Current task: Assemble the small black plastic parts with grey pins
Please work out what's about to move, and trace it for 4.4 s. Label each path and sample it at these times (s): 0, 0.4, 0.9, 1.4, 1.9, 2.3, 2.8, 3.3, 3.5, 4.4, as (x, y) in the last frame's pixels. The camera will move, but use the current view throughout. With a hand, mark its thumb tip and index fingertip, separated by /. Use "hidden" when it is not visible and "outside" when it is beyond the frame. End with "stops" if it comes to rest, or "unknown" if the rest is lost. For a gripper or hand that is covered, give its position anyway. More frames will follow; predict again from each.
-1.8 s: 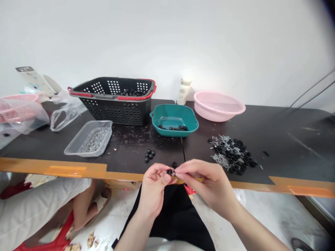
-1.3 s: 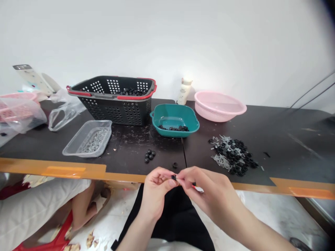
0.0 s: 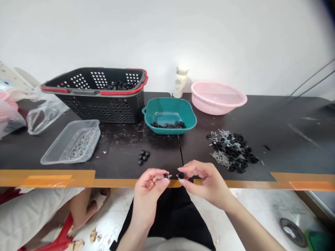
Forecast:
small black plastic insert: (166, 176) (179, 184) (179, 188) (178, 188) (177, 194) (177, 195) (178, 198) hidden hidden hidden
round black plastic cap: (181, 175) (186, 184) (184, 189) (183, 190) (182, 194) (181, 196) (183, 199) (179, 206) (181, 208) hidden
left hand: (168, 177)/(164, 173) (181, 189)/(179, 183) (185, 194)/(177, 189) (184, 194)/(175, 189) (188, 205)/(173, 193) (189, 205)/(173, 199) (193, 218)/(176, 190) (194, 231)/(188, 195) (192, 232)/(189, 200) (144, 173)/(143, 172)
right hand: (180, 182)/(179, 175) (185, 192)/(185, 186) (182, 195)/(176, 183) (180, 197)/(182, 189) (181, 204)/(181, 194) (184, 203)/(183, 185) (184, 203)/(182, 197) (180, 209)/(177, 222) (183, 211)/(177, 224) (214, 144)/(211, 143)

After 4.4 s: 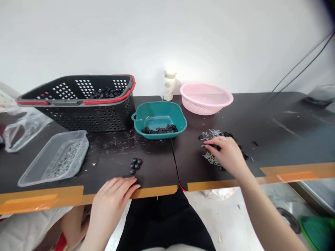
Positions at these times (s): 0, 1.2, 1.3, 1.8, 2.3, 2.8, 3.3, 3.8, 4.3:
small black plastic insert: hidden hidden hidden (181, 128) (169, 180) (170, 184) (164, 178) (166, 177) (171, 187)
grey pin: hidden (207, 139) (208, 139) (206, 145) (173, 182) (172, 184) (167, 177) (169, 176) (174, 187)
round black plastic cap: hidden hidden hidden hidden hidden hidden (209, 137) (185, 162) (179, 187)
left hand: (135, 184)/(135, 182) (175, 126)/(173, 123) (175, 126)/(173, 123) (179, 126)/(181, 127) (173, 183)/(167, 176) (168, 180)/(167, 182) (160, 178)/(162, 175) (167, 177)/(163, 176) (175, 189)/(168, 187)
right hand: (205, 146)/(202, 145) (207, 140)/(208, 142) (208, 141)/(208, 142) (209, 147)/(215, 146) (180, 188)/(199, 207) (183, 182)/(186, 176) (203, 137)/(203, 136) (185, 164)/(177, 158) (178, 198)/(178, 188)

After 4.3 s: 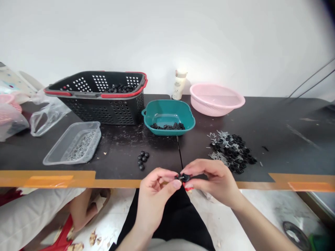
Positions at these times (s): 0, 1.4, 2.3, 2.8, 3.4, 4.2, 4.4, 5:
small black plastic insert: (177, 178) (182, 190) (183, 193) hidden hidden hidden hidden hidden
round black plastic cap: (186, 178) (187, 191) (187, 194) (187, 204) (181, 185) (166, 168) (166, 156) (155, 158)
left hand: (182, 180)/(175, 177) (191, 196)/(177, 190) (203, 211)/(180, 206) (210, 219)/(200, 196) (187, 190)/(185, 174) (168, 173)/(166, 165) (160, 151)/(158, 139) (163, 124)/(163, 120)
right hand: (184, 188)/(185, 178) (189, 200)/(209, 189) (192, 196)/(203, 191) (192, 205)/(199, 198) (186, 183)/(191, 185) (170, 165)/(174, 167) (166, 155)/(165, 154) (154, 153)/(152, 155)

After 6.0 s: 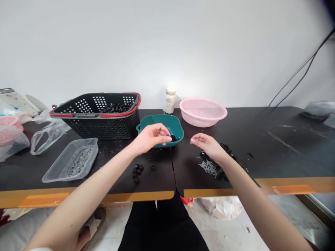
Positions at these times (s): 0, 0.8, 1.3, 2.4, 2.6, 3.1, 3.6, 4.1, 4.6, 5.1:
round black plastic cap: (153, 168) (153, 168) (153, 168) (143, 173) (141, 176) stops
small black plastic insert: (171, 137) (161, 198) (159, 196) (147, 201) (144, 200) (154, 196) (160, 196) (159, 198) (159, 194) (157, 197)
grey pin: hidden (163, 198) (161, 196) (150, 202) (146, 201) (157, 196) (163, 198) (162, 197) hidden hidden
round black plastic cap: hidden hidden hidden hidden hidden (206, 157) (190, 170) (165, 194) stops
left hand: (169, 138)/(168, 136) (166, 203)/(160, 199) (161, 200)/(158, 196) (147, 201)/(147, 200) (144, 199)/(143, 198) (154, 194)/(154, 196) (162, 196)/(159, 196) (164, 203)/(158, 198) (164, 199)/(158, 197) (166, 201)/(157, 198)
right hand: (190, 138)/(189, 141) (165, 196)/(162, 200) (162, 193)/(160, 199) (145, 176)/(140, 173) (151, 175)/(148, 172) (206, 156)/(207, 156) (188, 173)/(188, 170) (166, 202)/(161, 186) (163, 204)/(162, 187) (165, 202)/(176, 190)

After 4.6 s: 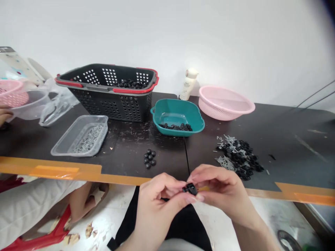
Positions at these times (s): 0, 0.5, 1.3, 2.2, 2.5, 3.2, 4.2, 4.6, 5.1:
round black plastic cap: (192, 189) (194, 192) (195, 193) (193, 190) (194, 190) (196, 198) (194, 195) (196, 192) (195, 191)
left hand: (193, 194)/(185, 191) (198, 199)/(190, 195) (199, 200)/(192, 198) (207, 191)/(185, 208) (213, 195)/(181, 211) (219, 218)/(214, 195) (206, 202)/(188, 223) (192, 193)/(190, 218) (197, 190)/(196, 209)
right hand: (192, 200)/(196, 183) (195, 200)/(215, 189) (198, 199)/(220, 200) (198, 188)/(208, 191) (199, 189)/(209, 193) (203, 197)/(211, 204) (200, 196)/(211, 204) (204, 194)/(214, 202) (202, 194)/(211, 204)

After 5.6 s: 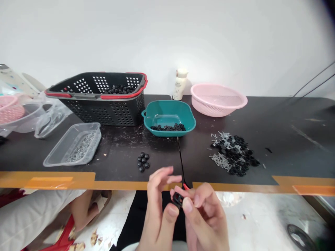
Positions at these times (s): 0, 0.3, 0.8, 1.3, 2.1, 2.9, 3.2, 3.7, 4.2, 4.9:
round black plastic cap: (178, 200) (176, 202) (176, 203) (175, 206) (161, 176) hidden hidden hidden hidden hidden
small black plastic insert: hidden hidden hidden hidden hidden hidden (175, 158) (174, 177) (168, 174) (165, 178)
left hand: (171, 202)/(172, 179) (172, 208)/(186, 190) (167, 200)/(186, 192) (167, 203)/(183, 200) (160, 180)/(163, 175) (146, 169)/(149, 163) (154, 178)/(155, 164) (181, 179)/(177, 180) (172, 176)/(171, 173) (169, 181)/(163, 177)
right hand: (185, 200)/(194, 209) (186, 200)/(195, 209) (185, 198)/(194, 211) (185, 204)/(191, 218) (164, 180)/(162, 179) (164, 122)/(165, 122) (175, 154)/(169, 154) (210, 144)/(209, 145) (208, 132)/(209, 133) (179, 176)/(185, 171)

